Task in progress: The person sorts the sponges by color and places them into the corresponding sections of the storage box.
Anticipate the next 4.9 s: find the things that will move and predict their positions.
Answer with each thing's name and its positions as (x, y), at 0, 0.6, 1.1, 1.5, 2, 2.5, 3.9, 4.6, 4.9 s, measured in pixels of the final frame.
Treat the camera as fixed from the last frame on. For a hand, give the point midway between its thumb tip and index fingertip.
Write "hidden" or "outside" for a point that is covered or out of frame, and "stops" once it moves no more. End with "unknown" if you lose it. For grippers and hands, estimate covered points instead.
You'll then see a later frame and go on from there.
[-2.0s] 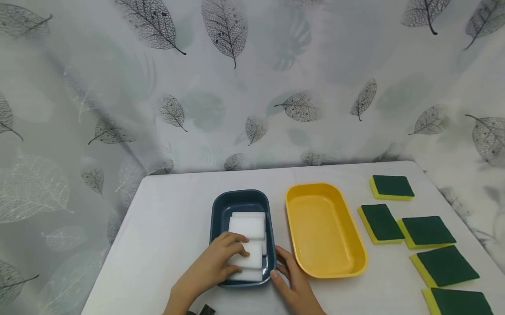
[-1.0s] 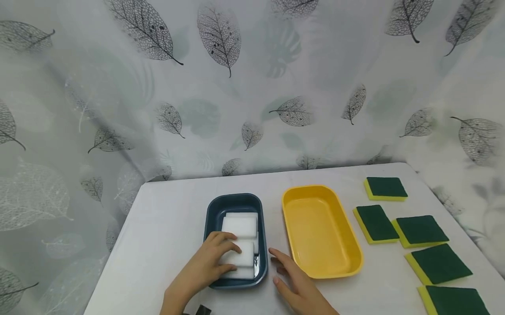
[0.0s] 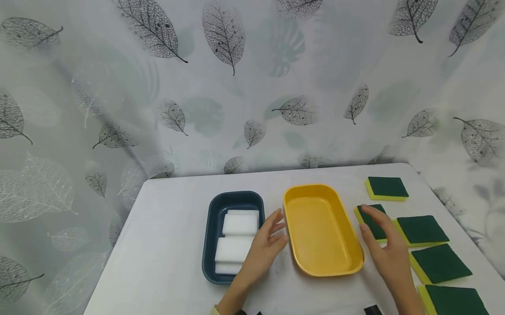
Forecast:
green and yellow sponge: (371, 220) (371, 220) (371, 220) (373, 220) (373, 214) (347, 203) (311, 206) stops
left hand: (286, 222) (293, 228) stops
right hand: (364, 216) (380, 222) (376, 228) (375, 228) (378, 219) (352, 210) (318, 210) (350, 183) (370, 182)

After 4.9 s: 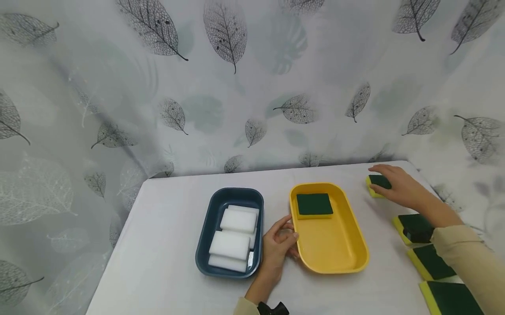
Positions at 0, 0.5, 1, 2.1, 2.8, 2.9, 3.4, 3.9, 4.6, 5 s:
green and yellow sponge: (380, 185) (389, 186) (388, 187) (386, 186) (376, 187) (376, 188) (354, 198) (338, 210) (326, 226) (320, 232)
right hand: (371, 180) (394, 188) (394, 192) (390, 189) (384, 193) (383, 195) (363, 205) (347, 212) (332, 226) (328, 232)

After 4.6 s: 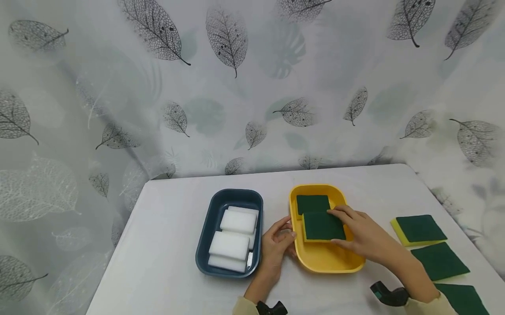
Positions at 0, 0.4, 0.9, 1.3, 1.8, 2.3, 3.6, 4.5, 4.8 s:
green and yellow sponge: (419, 230) (419, 230) (419, 230) (419, 230) (419, 230) (419, 230) (402, 228) (394, 227) (391, 226)
right hand: (331, 227) (326, 233) (325, 232) (327, 230) (341, 224) (393, 219) (402, 222) (398, 228) (398, 227)

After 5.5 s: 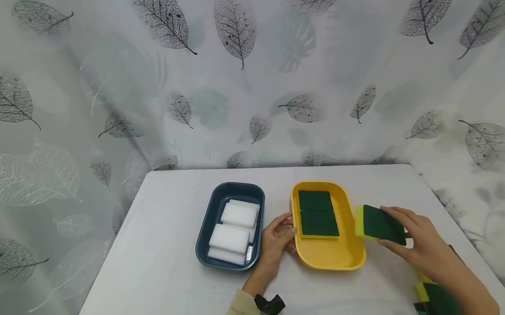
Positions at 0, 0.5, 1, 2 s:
green and yellow sponge: (381, 225) (341, 241) (327, 247) (325, 250)
right hand: (382, 227) (341, 241) (326, 251) (326, 251)

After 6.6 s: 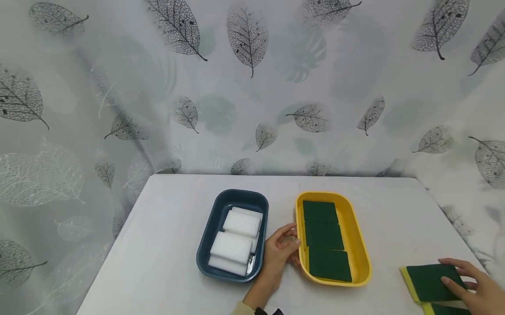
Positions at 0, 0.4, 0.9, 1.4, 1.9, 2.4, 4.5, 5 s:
green and yellow sponge: (433, 283) (423, 271) (411, 248) (383, 230) (342, 219) (325, 217) stops
right hand: (443, 268) (441, 262) (429, 236) (399, 220) (356, 211) (339, 210) unknown

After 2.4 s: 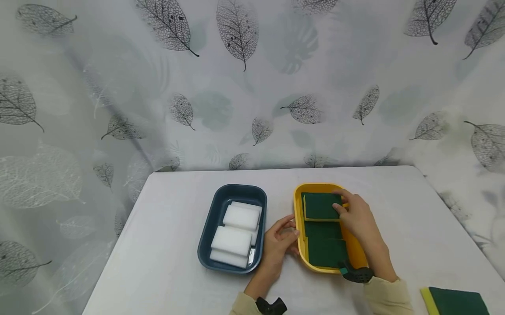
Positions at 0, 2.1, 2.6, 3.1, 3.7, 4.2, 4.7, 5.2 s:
green and yellow sponge: (456, 302) hidden hidden (437, 286) (383, 245) (336, 241) (324, 239) (321, 237)

